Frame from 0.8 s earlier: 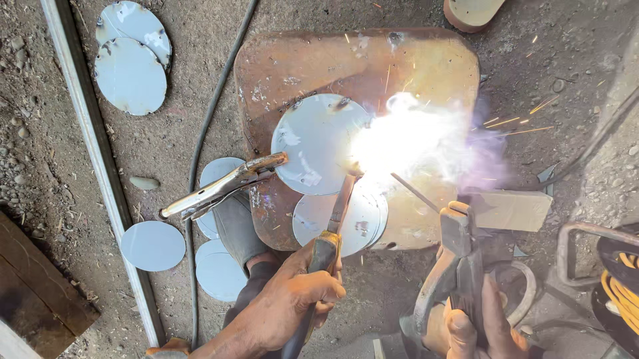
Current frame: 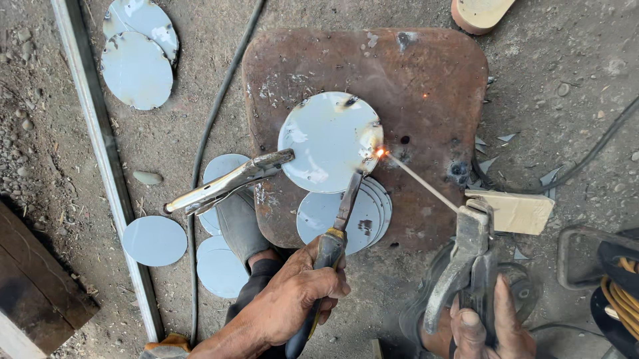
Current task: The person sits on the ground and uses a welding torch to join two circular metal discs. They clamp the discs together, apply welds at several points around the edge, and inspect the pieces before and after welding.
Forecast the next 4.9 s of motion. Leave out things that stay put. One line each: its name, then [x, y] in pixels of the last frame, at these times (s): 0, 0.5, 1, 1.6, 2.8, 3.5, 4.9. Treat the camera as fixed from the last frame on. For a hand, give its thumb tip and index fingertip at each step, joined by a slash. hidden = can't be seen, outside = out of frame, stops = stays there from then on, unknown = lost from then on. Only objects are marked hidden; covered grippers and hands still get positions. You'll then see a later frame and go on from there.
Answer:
electrode holder with welding rod: [471, 267] [481, 266] [501, 104] [471, 94] [471, 94] [471, 94] [620, 151]
yellow and black pliers: [330, 246] [342, 241] [346, 238] [343, 239] [396, 231] [371, 242] [325, 220]
silver locking pliers: [232, 182] [232, 182] [232, 182] [232, 182] [264, 203] [281, 204] [253, 200]
pair of tack-welded metal discs: [330, 142] [334, 140] [334, 139] [324, 145] [340, 134] [346, 135] [318, 108]
left hand: [342, 283]/[341, 270] [352, 276]/[352, 257] [350, 277]/[358, 281] [338, 237]/[341, 270] [257, 228]/[231, 232] [271, 234]/[249, 238] [336, 277]/[337, 263]
right hand: [473, 312]/[500, 275] [459, 301]/[485, 256] [481, 165]/[519, 130] [342, 281]/[346, 245] [384, 270]/[380, 269] [354, 281]/[373, 274] [597, 176]/[609, 168]

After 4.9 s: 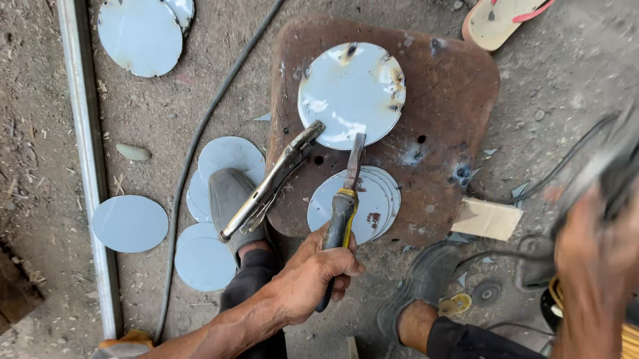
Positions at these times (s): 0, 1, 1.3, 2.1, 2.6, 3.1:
electrode holder with welding rod: [611, 165] [452, 268] [447, 261] [447, 252] [475, 255] [451, 256]
right hand: [591, 184]/[595, 180] [446, 287]/[475, 258] [443, 283]/[473, 256] [442, 278]/[472, 253] [462, 282]/[494, 252] [445, 277]/[474, 251]

